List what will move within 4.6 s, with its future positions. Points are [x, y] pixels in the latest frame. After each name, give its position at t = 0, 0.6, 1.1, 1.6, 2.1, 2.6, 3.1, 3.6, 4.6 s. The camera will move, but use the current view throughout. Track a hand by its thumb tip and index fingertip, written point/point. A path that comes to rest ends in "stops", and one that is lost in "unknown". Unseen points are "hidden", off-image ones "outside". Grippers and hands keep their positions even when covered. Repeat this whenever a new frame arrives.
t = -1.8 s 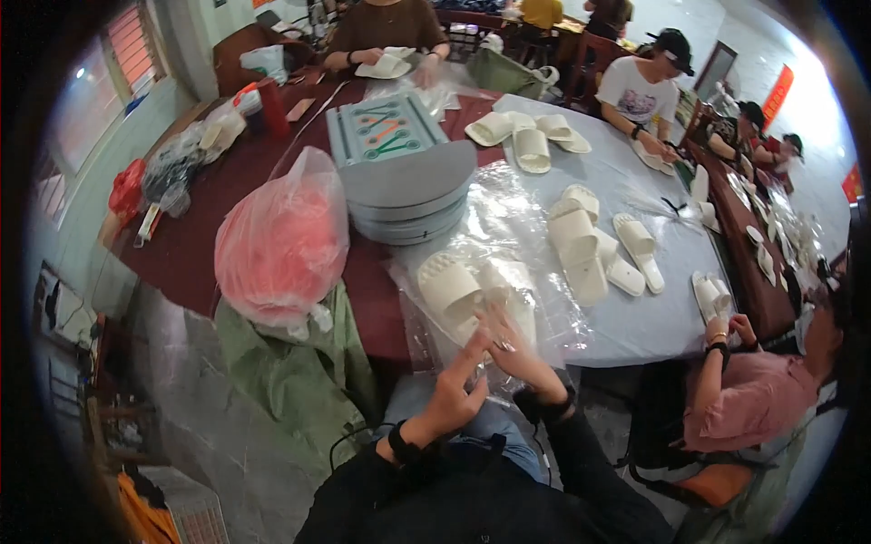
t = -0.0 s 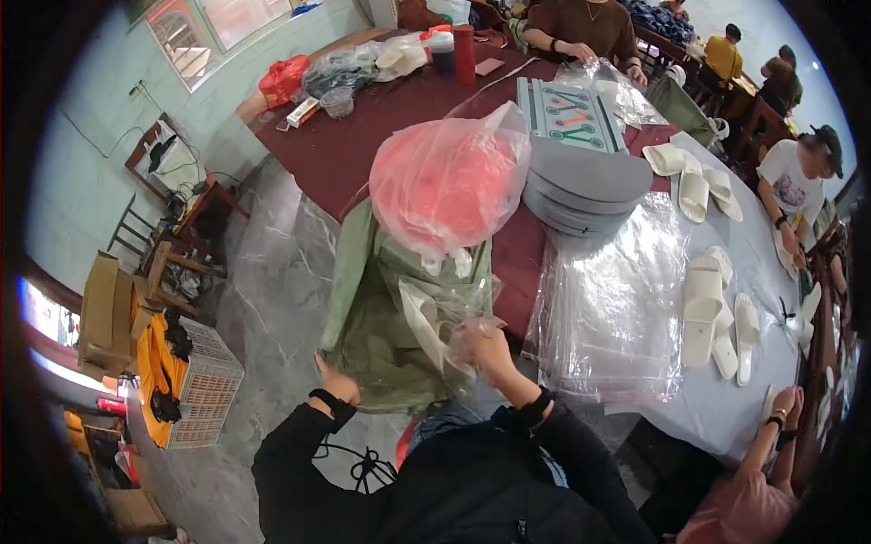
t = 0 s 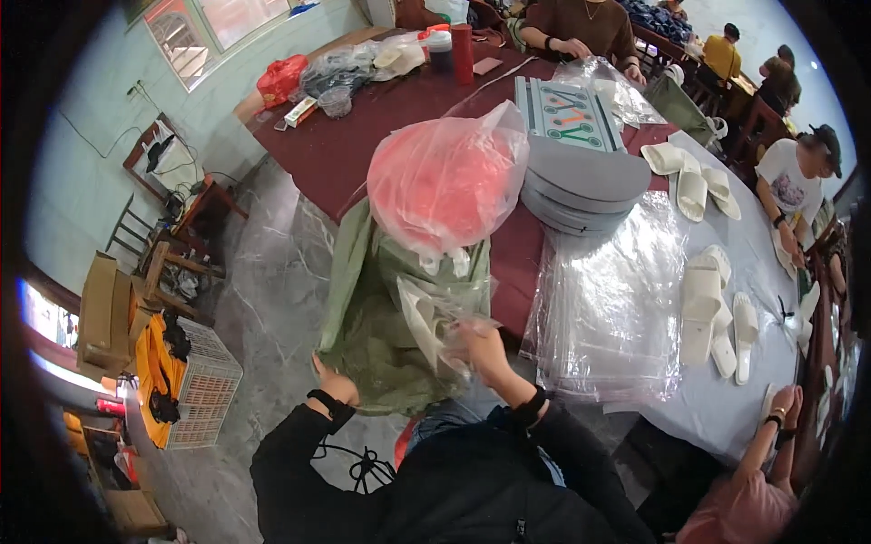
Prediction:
pair of white slippers in a clear bag: [430, 324] [402, 336] hidden hidden hidden hidden hidden hidden hidden
green woven sack: [389, 333] [404, 325] [475, 329] [471, 320] stops
pair of white slippers: [705, 317] [705, 317] [705, 317] [703, 305] [717, 289] [689, 302] [599, 336] [592, 342] [567, 407]
left hand: [372, 385]/[375, 372] [359, 402]/[355, 399] [501, 316]/[495, 310] [564, 351]/[576, 334] [565, 354]/[578, 337] [566, 353]/[580, 336] [562, 359]/[576, 338] [558, 350]/[574, 328] [568, 337]/[579, 323]
right hand: [459, 330]/[449, 326] [428, 406]/[436, 384] [527, 396]/[525, 379] [699, 303]/[720, 295] [732, 288]/[743, 285] [695, 288]/[709, 273] [603, 353]/[609, 339] [601, 354]/[608, 336] [572, 418]/[574, 396]

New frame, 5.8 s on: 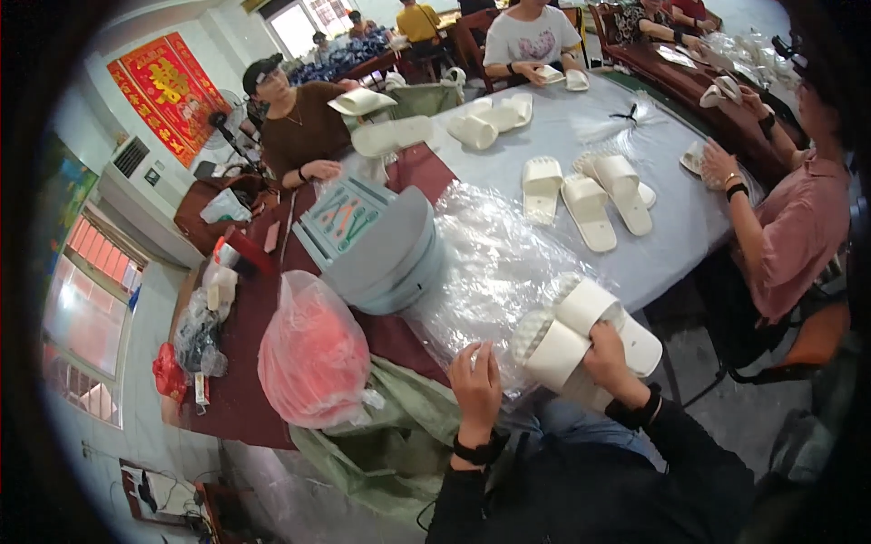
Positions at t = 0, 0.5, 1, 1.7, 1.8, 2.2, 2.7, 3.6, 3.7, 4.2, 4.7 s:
green woven sack: [378, 438] [378, 438] [378, 438] [378, 438] [378, 438] [378, 438] [378, 438] [378, 438] [378, 438] [415, 473] [398, 455]
pair of white slippers: [582, 343] [562, 404] [549, 382] [558, 342] [552, 339] [512, 323] [473, 335] [468, 364] [469, 362] [385, 435] hidden
clear plastic bag: [497, 292] [514, 285] [519, 280] [522, 289] [525, 293] [515, 303] [487, 347] [470, 385] [456, 385] [350, 453] hidden
left hand: [491, 357]/[488, 342] [497, 359]/[491, 339] [491, 366]/[488, 345] [516, 380]/[515, 357] [531, 384]/[532, 362] [523, 400]/[486, 381] [495, 388]/[501, 377] [496, 431]/[495, 408] [482, 435]/[476, 410] [462, 483]/[450, 466] [460, 503]/[450, 514]
right hand: [580, 341]/[577, 323] [577, 403]/[560, 389] [558, 380]/[547, 367] [557, 352]/[552, 336] [553, 352]/[549, 337] [522, 335]/[521, 321] [500, 367]/[490, 345] [521, 383]/[499, 362] [527, 369]/[511, 351] [485, 415]/[467, 394] [448, 452]/[423, 420]

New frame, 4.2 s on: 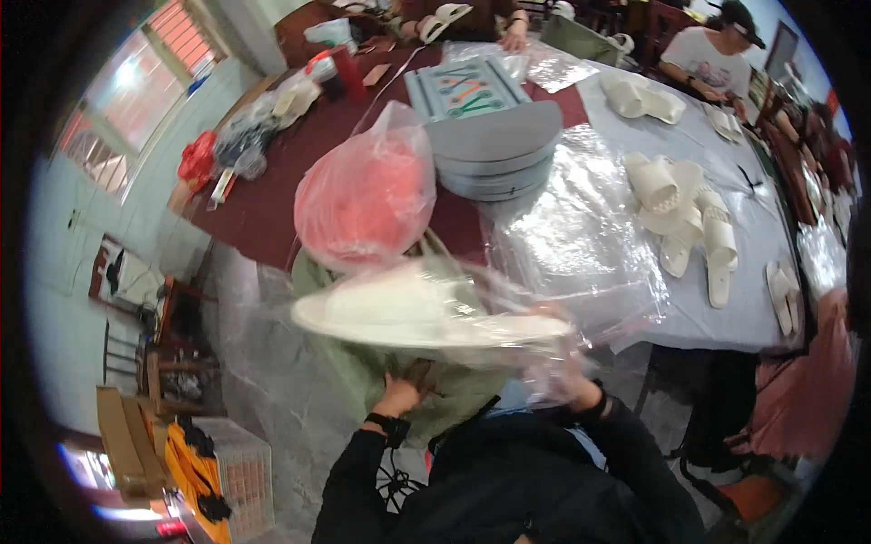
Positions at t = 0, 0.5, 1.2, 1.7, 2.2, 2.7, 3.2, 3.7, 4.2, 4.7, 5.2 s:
green woven sack: [395, 360] [393, 334] [431, 309] stops
left hand: [425, 393]/[423, 371] [412, 412]/[395, 417] [529, 303]/[531, 276] [534, 304]/[537, 277] unknown
right hand: [528, 346]/[522, 315] [450, 360]/[445, 314] [635, 239]/[634, 212] [649, 241]/[662, 228] [641, 229]/[669, 214] [650, 186]/[637, 184] [638, 221]/[631, 233] [702, 176]/[711, 181] [650, 153]/[661, 144] [686, 240]/[691, 230] [677, 233]/[677, 229]

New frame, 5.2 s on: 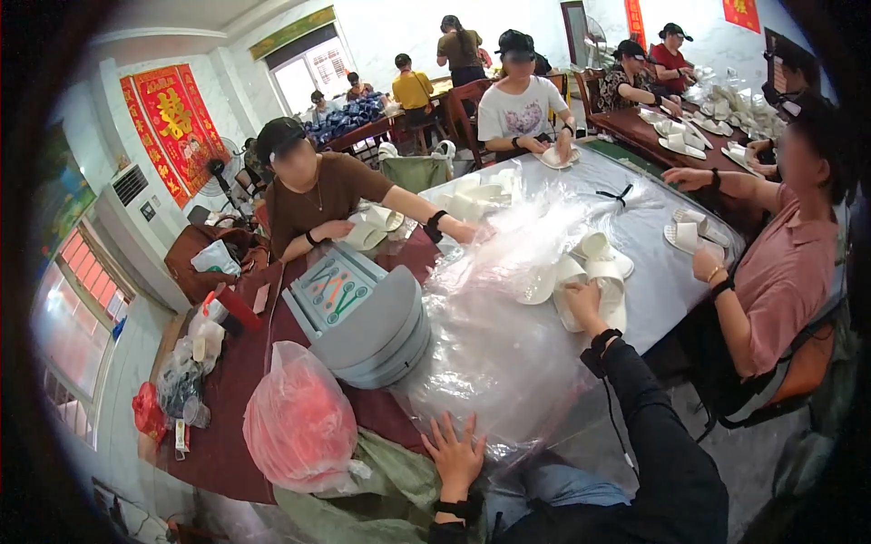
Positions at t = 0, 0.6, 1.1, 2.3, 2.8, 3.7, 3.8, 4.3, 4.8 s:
pair of white slippers: [589, 292] [591, 298] [616, 318] [495, 402] [525, 435] [540, 445] [545, 435] [543, 405] [496, 389]
clear plastic bag: [490, 370] [490, 370] [490, 370] [490, 370] [469, 392] [496, 387] [497, 387] [514, 388] [504, 376]
left hand: [483, 437]/[471, 415] [483, 435]/[472, 412] [479, 436]/[467, 414] [480, 437]/[468, 421] [473, 412]/[458, 391] [493, 438]/[474, 417] [485, 440]/[471, 421] [500, 448]/[503, 430] [466, 427]/[444, 412]
right hand: [564, 290]/[564, 285] [571, 286]/[582, 283] [600, 301]/[593, 296] [504, 400]/[495, 390] [563, 425]/[547, 416] [551, 444]/[545, 436] [550, 435]/[548, 426] [526, 421]/[531, 405] [474, 392]/[487, 379]

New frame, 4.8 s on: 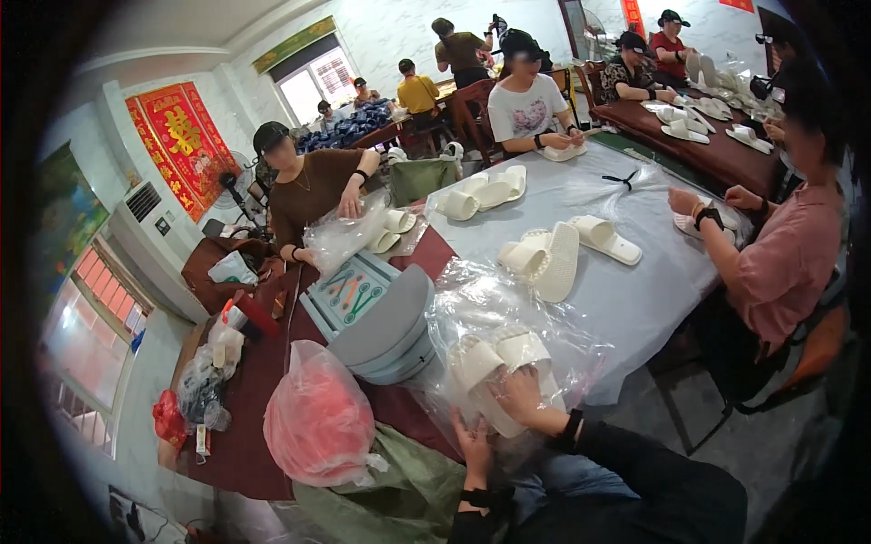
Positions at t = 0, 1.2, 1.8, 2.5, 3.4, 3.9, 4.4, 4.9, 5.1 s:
green woven sack: [384, 490] [384, 490] [384, 490] [384, 490] [384, 490] [368, 505] [401, 503] [384, 515] [401, 510]
pair of white slippers: [504, 374] [493, 361] [499, 355] [495, 357] [481, 392] [393, 529] [428, 483] [389, 540] [389, 540]
clear plastic bag: [506, 356] [498, 374] [507, 366] [499, 368] [472, 425] [383, 528] [407, 498] outside outside
left hand: [483, 421]/[460, 408] [490, 421]/[476, 406] [507, 422]/[497, 417] [502, 424]/[494, 421] [485, 466]/[468, 443] [454, 516]/[455, 515] [470, 541]/[469, 535] [437, 538]/[438, 537] [399, 491]/[401, 487]
right hand: [490, 386]/[502, 372] [515, 425]/[506, 404] [535, 400]/[535, 386] [512, 434]/[503, 418] [536, 400]/[526, 384] [456, 508]/[443, 495] [451, 496]/[433, 484] [441, 522]/[447, 511] [459, 521]/[446, 506]

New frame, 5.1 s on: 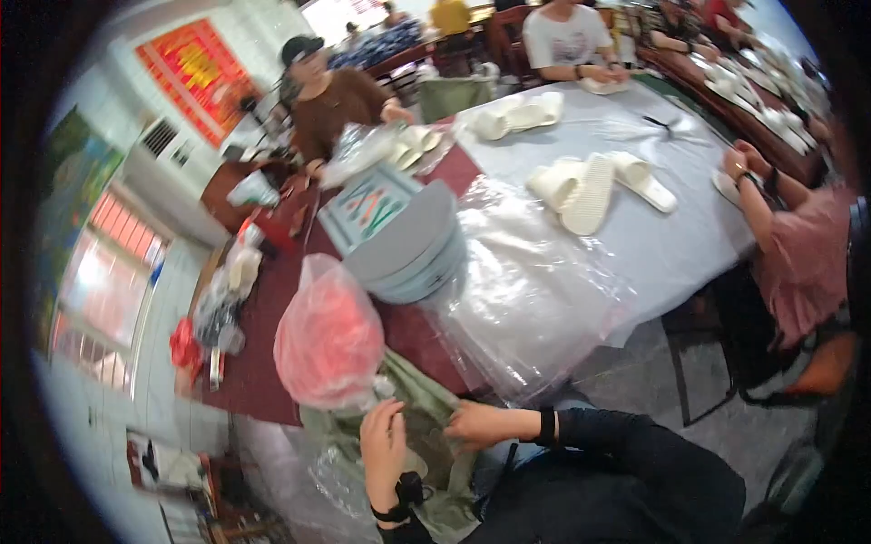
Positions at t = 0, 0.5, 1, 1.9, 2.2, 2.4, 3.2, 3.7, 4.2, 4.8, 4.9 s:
green woven sack: [401, 438] [400, 442] [400, 458] [398, 445] [390, 455] [406, 445] [399, 442] [383, 427] stops
pair of white slippers: [388, 468] [388, 468] [388, 468] [407, 458] [408, 472] [407, 472] hidden hidden hidden hidden hidden
clear plastic bag: [347, 476] [347, 476] [347, 476] [406, 461] [413, 477] [414, 479] hidden hidden hidden hidden hidden
pair of white slippers: hidden hidden hidden [629, 195] [629, 195] [629, 195] [629, 195] [629, 195] [623, 209] [623, 256] [625, 256]
left hand: [400, 419]/[403, 414] [357, 393]/[359, 384] [332, 486]/[317, 489] [413, 460]/[416, 453] [429, 493]/[429, 488] [399, 510]/[387, 513] [459, 404]/[451, 382] [514, 355]/[502, 331] stops
right hand: [457, 455]/[446, 438] [450, 498]/[417, 467] [488, 492]/[454, 479] [488, 477]/[473, 481] [481, 482]/[469, 483] [482, 473]/[474, 470] [494, 460]/[482, 444] [601, 232]/[617, 215] [617, 204]/[638, 197] [610, 250]/[636, 226] [617, 257]/[643, 237]

